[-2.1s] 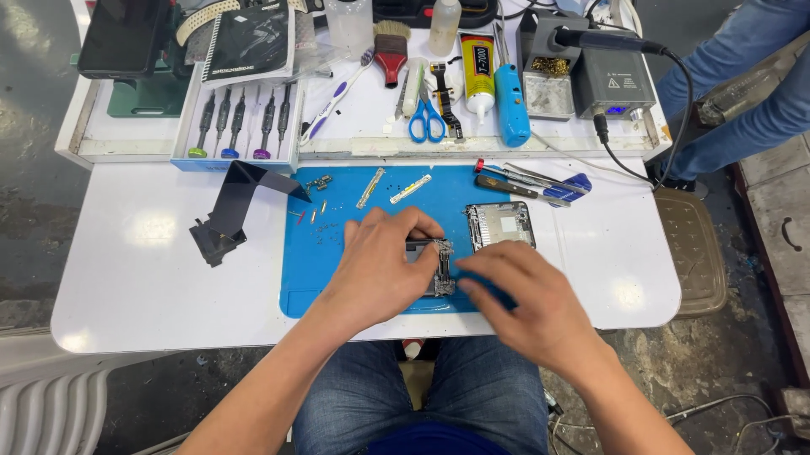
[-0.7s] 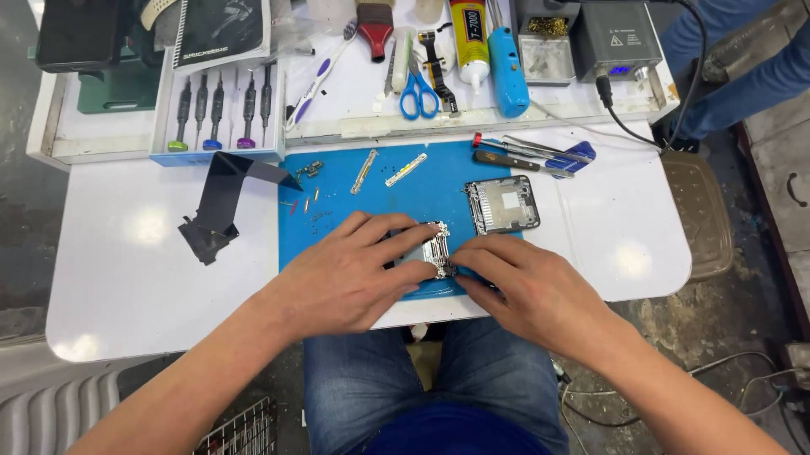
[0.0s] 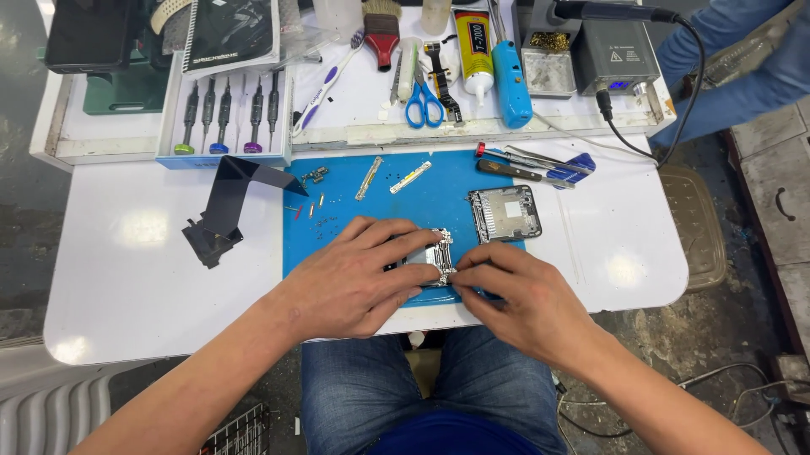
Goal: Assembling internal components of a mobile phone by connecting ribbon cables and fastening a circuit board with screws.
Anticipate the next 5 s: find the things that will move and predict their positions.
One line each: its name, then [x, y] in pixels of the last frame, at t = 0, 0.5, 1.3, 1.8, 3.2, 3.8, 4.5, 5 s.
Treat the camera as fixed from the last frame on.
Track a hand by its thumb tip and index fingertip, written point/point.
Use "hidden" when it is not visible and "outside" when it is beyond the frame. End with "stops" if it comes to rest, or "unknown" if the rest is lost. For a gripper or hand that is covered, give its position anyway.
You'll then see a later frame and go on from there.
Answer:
phone frame half with metal hinge: [428, 257] [426, 255] [425, 258] [424, 257] [417, 232] [401, 235] stops
red-capped precision screwdriver: [511, 157] [511, 157] [511, 157] [511, 157] [511, 157] [510, 146] [336, 152] [338, 152]
left hand: [418, 293]/[435, 279] [416, 294]/[435, 274] [418, 292]/[432, 274] [419, 289]/[437, 276] [436, 283]/[437, 258] [474, 324]/[432, 262] stops
right hand: [460, 291]/[451, 284] [459, 299]/[451, 288] [460, 283]/[457, 265] [461, 283]/[458, 266] [548, 195]/[543, 178] [521, 155]/[512, 133] [323, 168]/[325, 96] [326, 169]/[327, 101]

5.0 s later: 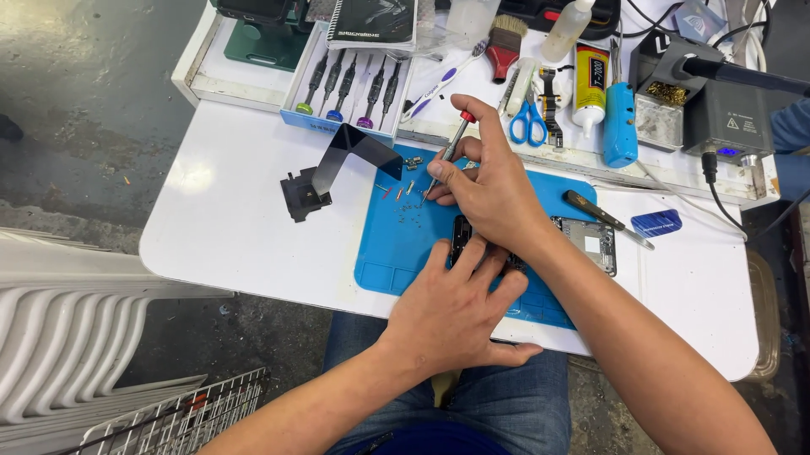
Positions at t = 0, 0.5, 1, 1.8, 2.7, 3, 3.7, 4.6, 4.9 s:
red-capped precision screwdriver: [451, 148] [558, 158] [567, 190] [542, 205] [542, 205] [548, 186] [442, 161] [583, 242] [579, 246]
left hand: [540, 349]/[507, 275] [543, 352]/[508, 278] [542, 352]/[510, 276] [542, 351]/[509, 274] [542, 352]/[512, 274] [543, 355]/[508, 278] [541, 352]/[505, 276] [527, 314]/[514, 264] [524, 313]/[514, 266]
right hand: [433, 161]/[451, 99] [539, 164]/[585, 101] [545, 200]/[593, 145] [542, 204]/[543, 174] [546, 203]/[544, 177] [525, 199]/[553, 149] [423, 184]/[442, 112] [562, 254]/[614, 198] [558, 257]/[607, 200]

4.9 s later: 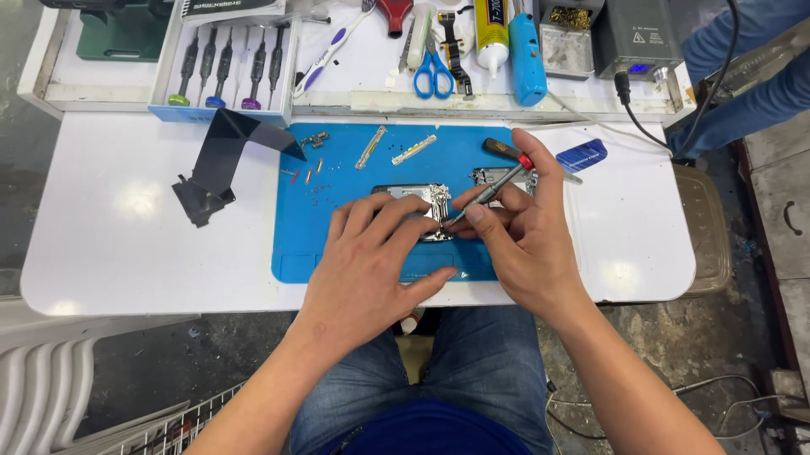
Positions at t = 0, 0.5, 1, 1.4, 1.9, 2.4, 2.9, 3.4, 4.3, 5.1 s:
phone frame half with metal hinge: [413, 207] [414, 213] [411, 212] [410, 213] [409, 212] [407, 211] [408, 212] [403, 217] [378, 223] [403, 218]
red-capped precision screwdriver: [490, 192] [485, 196] [485, 198] [484, 200] [450, 231] [449, 228] [455, 218] [537, 150] [342, 152] [487, 191]
left hand: [453, 274]/[435, 226] [452, 276]/[436, 231] [452, 275]/[434, 230] [452, 276]/[434, 229] [452, 274]/[432, 233] [451, 274]/[428, 231] [451, 274]/[430, 231] [458, 286]/[439, 237] [443, 279]/[422, 254] [431, 270]/[426, 252]
right hand: [475, 208]/[514, 139] [470, 215]/[504, 144] [471, 216]/[504, 146] [470, 217]/[506, 149] [438, 238]/[441, 202] [464, 225]/[453, 195] [458, 221]/[452, 198] [509, 157]/[605, 83] [330, 173]/[333, 92] [465, 200]/[515, 134]

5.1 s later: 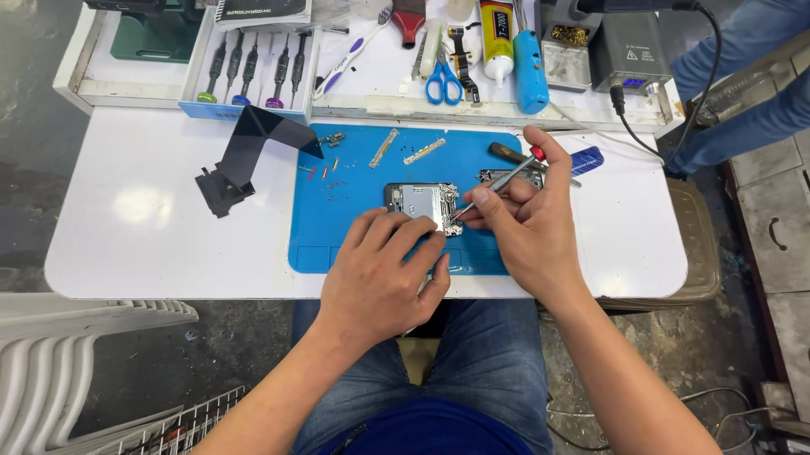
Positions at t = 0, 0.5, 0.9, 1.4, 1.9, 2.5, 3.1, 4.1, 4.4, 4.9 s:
phone frame half with metal hinge: [420, 207] [424, 205] [423, 205] [420, 205] [418, 204] [419, 204] [416, 206] [400, 215] [394, 216] [422, 207]
red-capped precision screwdriver: [499, 185] [495, 184] [494, 186] [464, 214] [470, 202] [472, 199] [464, 202] [373, 142] [368, 141] [496, 136]
right hand: [478, 193]/[525, 133] [474, 194]/[519, 135] [473, 197]/[515, 136] [474, 222]/[474, 182] [457, 204]/[463, 172] [458, 207]/[455, 170] [454, 207]/[459, 169] [353, 161]/[364, 86] [353, 157]/[363, 88] [479, 140]/[523, 80]

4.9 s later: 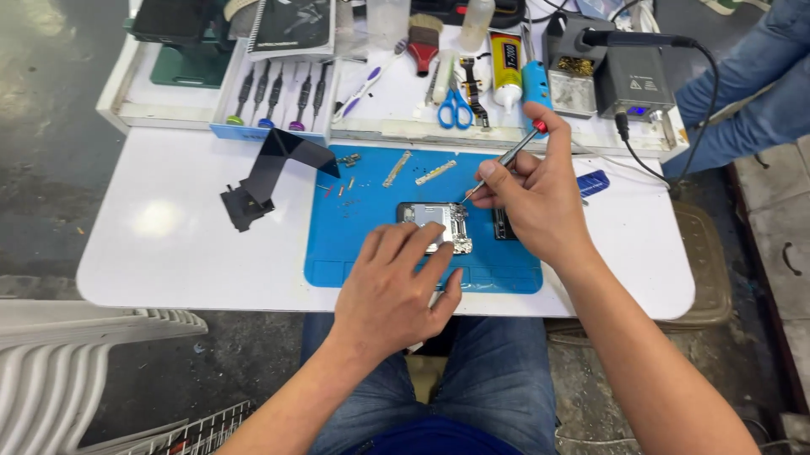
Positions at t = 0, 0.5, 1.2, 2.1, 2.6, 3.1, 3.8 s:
red-capped precision screwdriver: [504, 161] [493, 169] [484, 178] [463, 193] [470, 186] [546, 167] [544, 166]
left hand: [459, 272]/[453, 248] [485, 284]/[459, 231] [486, 288]/[456, 234] [482, 289]/[453, 235] [484, 286]/[457, 234] [447, 264]/[453, 235] [453, 259]/[452, 209]
right hand: [488, 164]/[530, 109] [473, 174]/[513, 118] [463, 192]/[498, 130] [470, 180]/[459, 149] [460, 192]/[458, 150] [552, 177]/[543, 161] [526, 245]/[531, 192]

